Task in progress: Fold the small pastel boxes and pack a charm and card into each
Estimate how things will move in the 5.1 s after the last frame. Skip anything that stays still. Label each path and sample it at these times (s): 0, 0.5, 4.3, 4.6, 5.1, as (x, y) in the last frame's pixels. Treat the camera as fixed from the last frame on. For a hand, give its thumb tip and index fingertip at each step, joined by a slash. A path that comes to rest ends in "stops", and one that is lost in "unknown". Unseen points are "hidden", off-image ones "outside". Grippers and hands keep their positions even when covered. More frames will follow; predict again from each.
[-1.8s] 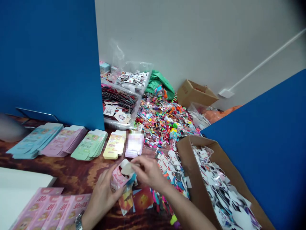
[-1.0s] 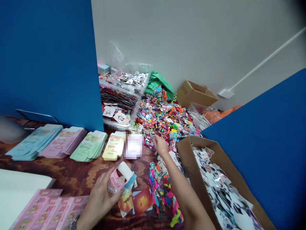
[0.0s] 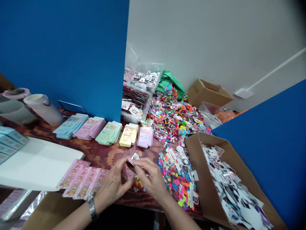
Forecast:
small pink box: (129, 170) (128, 170) (98, 180) stops
small pink box: hidden hidden (126, 160) (128, 163) (131, 165)
left hand: (129, 176)/(128, 157) (127, 176)/(124, 155) (123, 174)/(122, 147) (123, 172)/(122, 147) (126, 172)/(130, 151)
right hand: (137, 168)/(132, 162) (134, 176)/(130, 162) (133, 169)/(127, 158) (133, 173)/(132, 157) (132, 171)/(130, 155)

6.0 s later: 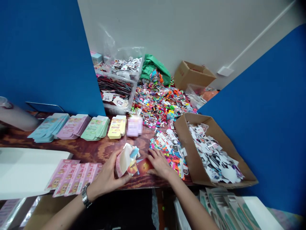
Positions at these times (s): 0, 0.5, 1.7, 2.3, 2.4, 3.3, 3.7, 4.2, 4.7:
small pink box: (123, 162) (119, 157) (134, 162) (134, 164) (135, 164) (135, 160) (131, 156) (130, 154) (127, 149)
red and orange card: (144, 167) (146, 162) (137, 161) (137, 163) (139, 163) hidden hidden hidden hidden
small colorful charm: hidden hidden hidden (168, 154) (169, 153) (139, 156) (133, 147) hidden hidden
left hand: (128, 172)/(124, 150) (120, 164)/(115, 150) (131, 169)/(130, 152) (132, 171)/(132, 153) (133, 171)/(133, 153) (132, 166)/(133, 150) (131, 160)/(129, 144) (128, 161)/(126, 145) (129, 155)/(123, 141)
right hand: (148, 172)/(146, 156) (156, 157)/(153, 159) (160, 144)/(163, 142) (169, 157)/(168, 155) (169, 155)/(168, 157) (140, 157)/(141, 160) (137, 150)/(134, 146) (150, 120)/(148, 118) (140, 131)/(137, 129)

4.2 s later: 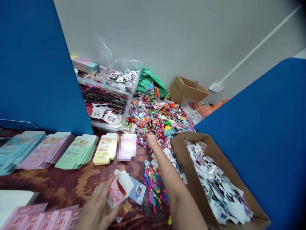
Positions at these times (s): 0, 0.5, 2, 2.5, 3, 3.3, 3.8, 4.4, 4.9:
small pink box: (74, 220) (74, 220) (74, 220) (74, 220) (69, 228) (74, 209) outside outside outside
small pink box: (119, 190) (116, 183) (100, 218) (80, 225) outside (70, 212) outside outside outside
row of pink boxes: (36, 220) (36, 220) (36, 220) (36, 220) outside outside outside outside outside
left hand: (116, 199)/(114, 176) (117, 192)/(112, 171) (99, 229)/(98, 197) outside/(84, 207) outside/(6, 227) outside outside outside outside
right hand: (145, 137)/(144, 135) (134, 161)/(129, 157) (110, 225)/(103, 208) (88, 225)/(84, 211) (72, 229)/(76, 206) outside/(56, 216) outside outside outside

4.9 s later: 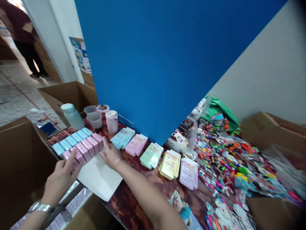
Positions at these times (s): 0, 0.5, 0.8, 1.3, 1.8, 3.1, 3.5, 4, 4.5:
small green box: (152, 155) (150, 156) (152, 162) (166, 195) (170, 210) (163, 216) (173, 214) (167, 211) (162, 207)
blue portrait card: (178, 203) (178, 203) (178, 203) (178, 203) (178, 203) (178, 203) (178, 203) (178, 204) (191, 213)
left hand: (79, 163)/(74, 150) (106, 174)/(94, 158) (154, 180)/(148, 159) (166, 202)/(161, 180) (168, 215)/(170, 195) (167, 217)/(174, 197) outside/(162, 190) outside/(166, 196) (161, 215)/(159, 195)
right hand: (100, 154)/(104, 137) (151, 161)/(155, 144) (158, 160)/(156, 149) (175, 208)/(173, 196) (181, 207)/(173, 198) (177, 220)/(175, 202) (184, 222)/(180, 212) (183, 219)/(189, 200) (213, 229)/(203, 217)

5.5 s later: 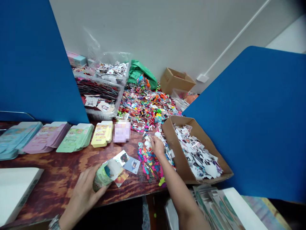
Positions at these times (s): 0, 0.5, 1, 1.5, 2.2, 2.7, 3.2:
small green box: (107, 174) (113, 175) (115, 175) (118, 174) (119, 168) (131, 172) (132, 173)
blue portrait card: (108, 171) (115, 172) (116, 171) (118, 168) (120, 164) hidden hidden
left hand: (107, 182)/(102, 164) (113, 183)/(109, 164) (114, 182)/(111, 164) (116, 180)/(116, 163) (121, 175)/(115, 158) (129, 181)/(131, 160) (129, 184)/(132, 163)
right hand: (152, 139)/(151, 138) (154, 162)/(152, 153) (152, 157)/(155, 161) (127, 171)/(125, 172) (138, 148)/(135, 144) (144, 133)/(140, 133) (149, 137)/(143, 135)

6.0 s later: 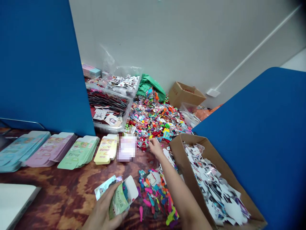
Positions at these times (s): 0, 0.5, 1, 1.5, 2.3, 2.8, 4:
small green box: (122, 197) (114, 180) (108, 186) (103, 192) (106, 189) (105, 194) (101, 205)
blue portrait card: (125, 190) (115, 175) (111, 181) hidden hidden hidden hidden
left hand: (122, 206)/(121, 182) (117, 190)/(112, 175) (112, 196)/(106, 174) (111, 199)/(104, 175) (110, 198)/(96, 173) (106, 202)/(101, 178) (106, 211)/(100, 187)
right hand: (148, 141)/(147, 141) (136, 148)/(135, 145) (119, 172)/(112, 166) (114, 179)/(112, 176) (135, 183)/(133, 169) (113, 205)/(111, 195) (114, 203)/(105, 198)

